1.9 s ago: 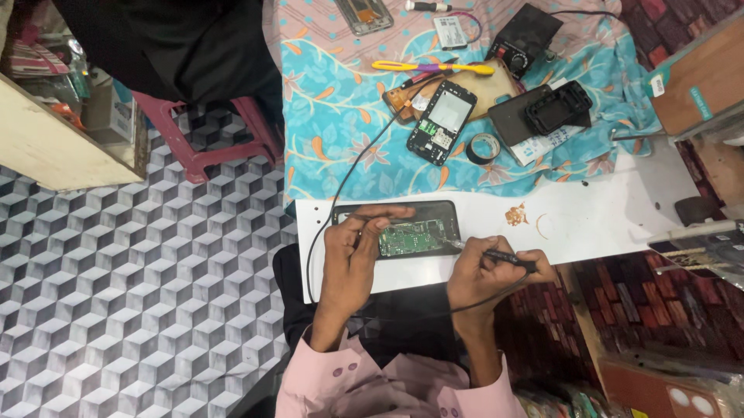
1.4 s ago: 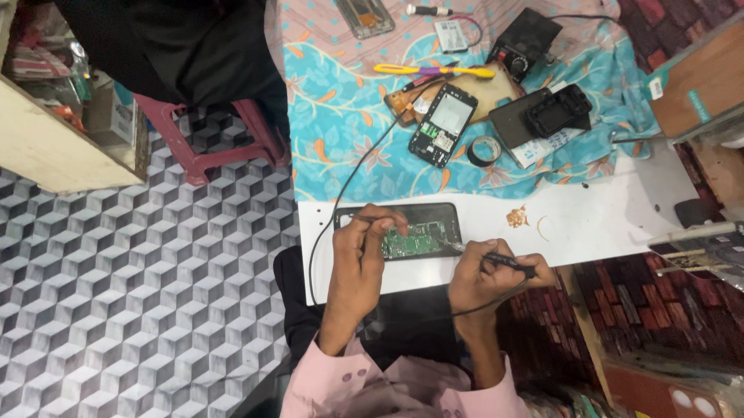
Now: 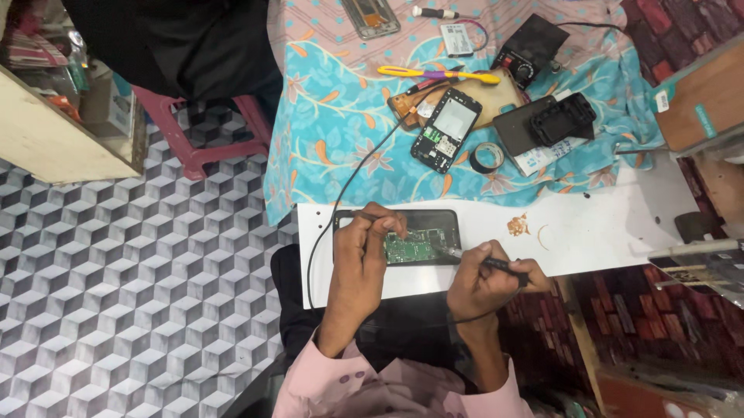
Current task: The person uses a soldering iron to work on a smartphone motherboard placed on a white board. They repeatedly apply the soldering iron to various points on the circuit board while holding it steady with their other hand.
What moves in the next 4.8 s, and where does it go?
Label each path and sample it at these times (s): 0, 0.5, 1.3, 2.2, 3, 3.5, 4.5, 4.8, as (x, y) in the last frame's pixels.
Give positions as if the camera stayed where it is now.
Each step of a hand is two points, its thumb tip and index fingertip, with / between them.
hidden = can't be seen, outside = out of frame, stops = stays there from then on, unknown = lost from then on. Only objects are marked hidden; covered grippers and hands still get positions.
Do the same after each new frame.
black corded soldering iron: (488, 262) (483, 267) (469, 262) (462, 271) (464, 272) (474, 263) (484, 252) (486, 253)
right hand: (483, 242)/(470, 266) (478, 246)/(488, 261) (468, 234)/(483, 251) (464, 242)/(470, 261) (471, 244)/(476, 258) (470, 245)/(485, 256) (480, 233)/(504, 237) (478, 235)/(505, 239)

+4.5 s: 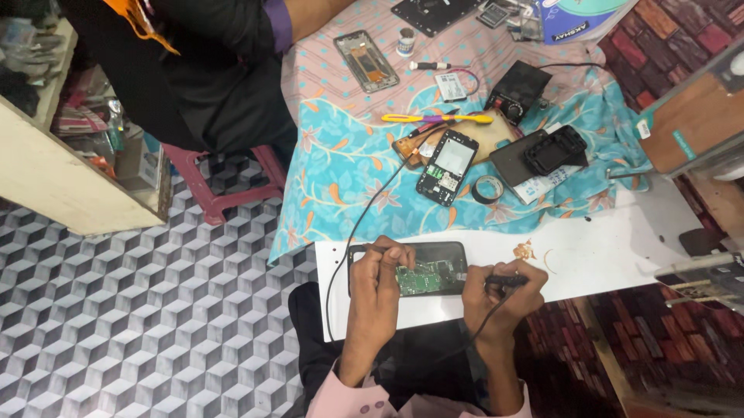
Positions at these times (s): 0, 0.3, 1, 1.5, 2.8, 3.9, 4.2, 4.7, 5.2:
black corded soldering iron: (489, 280) (491, 281) (490, 278) (490, 278) (508, 276) (499, 270) stops
right hand: (485, 261)/(508, 265) (483, 263)/(509, 266) (482, 262)/(509, 265) (484, 258)/(511, 258) (511, 261)/(535, 257) (491, 257)/(516, 256) (491, 260)/(517, 261) (493, 260)/(520, 261) (495, 249)/(520, 252)

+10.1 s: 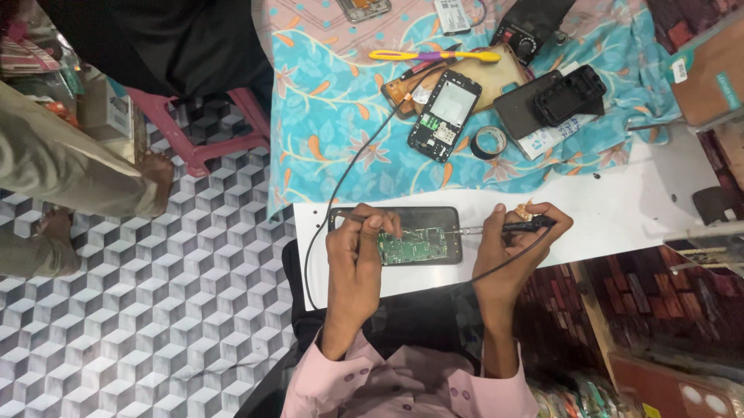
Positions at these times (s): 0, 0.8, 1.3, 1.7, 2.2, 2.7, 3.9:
left hand: (376, 216)/(389, 234) (375, 215)/(394, 236) (371, 215)/(376, 214) (384, 220)/(391, 227) (372, 212)/(372, 199) (375, 220)/(379, 217) (377, 225)/(384, 232)
right hand: (498, 209)/(528, 208) (494, 207)/(521, 208) (495, 211)/(522, 212) (499, 213)/(526, 211) (502, 217)/(527, 215) (501, 213)/(526, 213) (488, 216)/(491, 243)

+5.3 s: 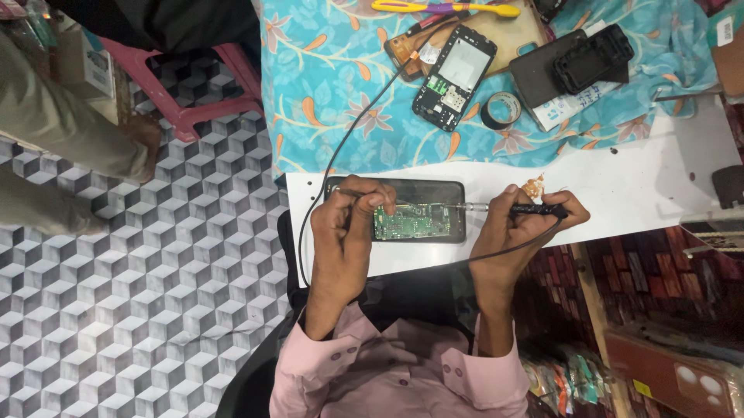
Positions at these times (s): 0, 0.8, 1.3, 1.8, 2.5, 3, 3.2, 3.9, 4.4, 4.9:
right hand: (505, 196)/(504, 214) (503, 187)/(496, 212) (512, 190)/(543, 199) (511, 193)/(544, 199) (511, 196)/(542, 203) (503, 200)/(498, 225) (498, 201)/(489, 233) (500, 203)/(489, 237) (497, 201)/(491, 239) (506, 203)/(500, 239)

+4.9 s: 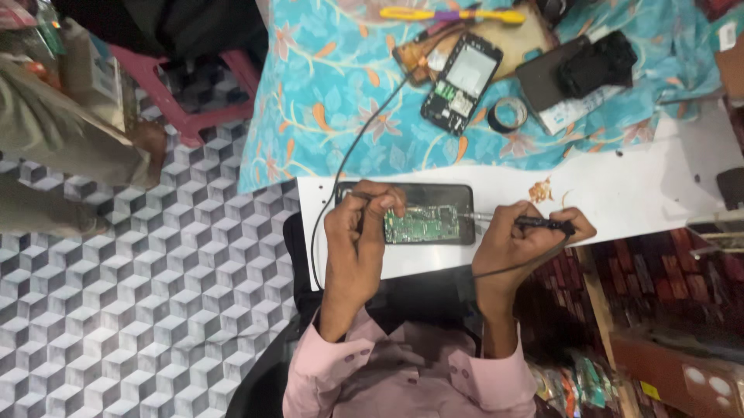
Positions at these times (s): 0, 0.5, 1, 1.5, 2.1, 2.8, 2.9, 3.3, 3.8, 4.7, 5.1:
black corded soldering iron: (517, 221) (538, 211) (537, 203) (527, 207) (514, 196) (511, 194) (512, 195) (504, 198) (502, 200) (510, 200) (512, 194)
right hand: (513, 208)/(508, 244) (536, 197)/(583, 200) (541, 186)/(587, 195) (549, 189)/(575, 191) (516, 181)/(551, 184) (520, 182)/(547, 168) (525, 179)/(549, 166) (506, 187)/(532, 171) (500, 192)/(528, 179) (523, 184)/(510, 197) (527, 176)/(540, 171)

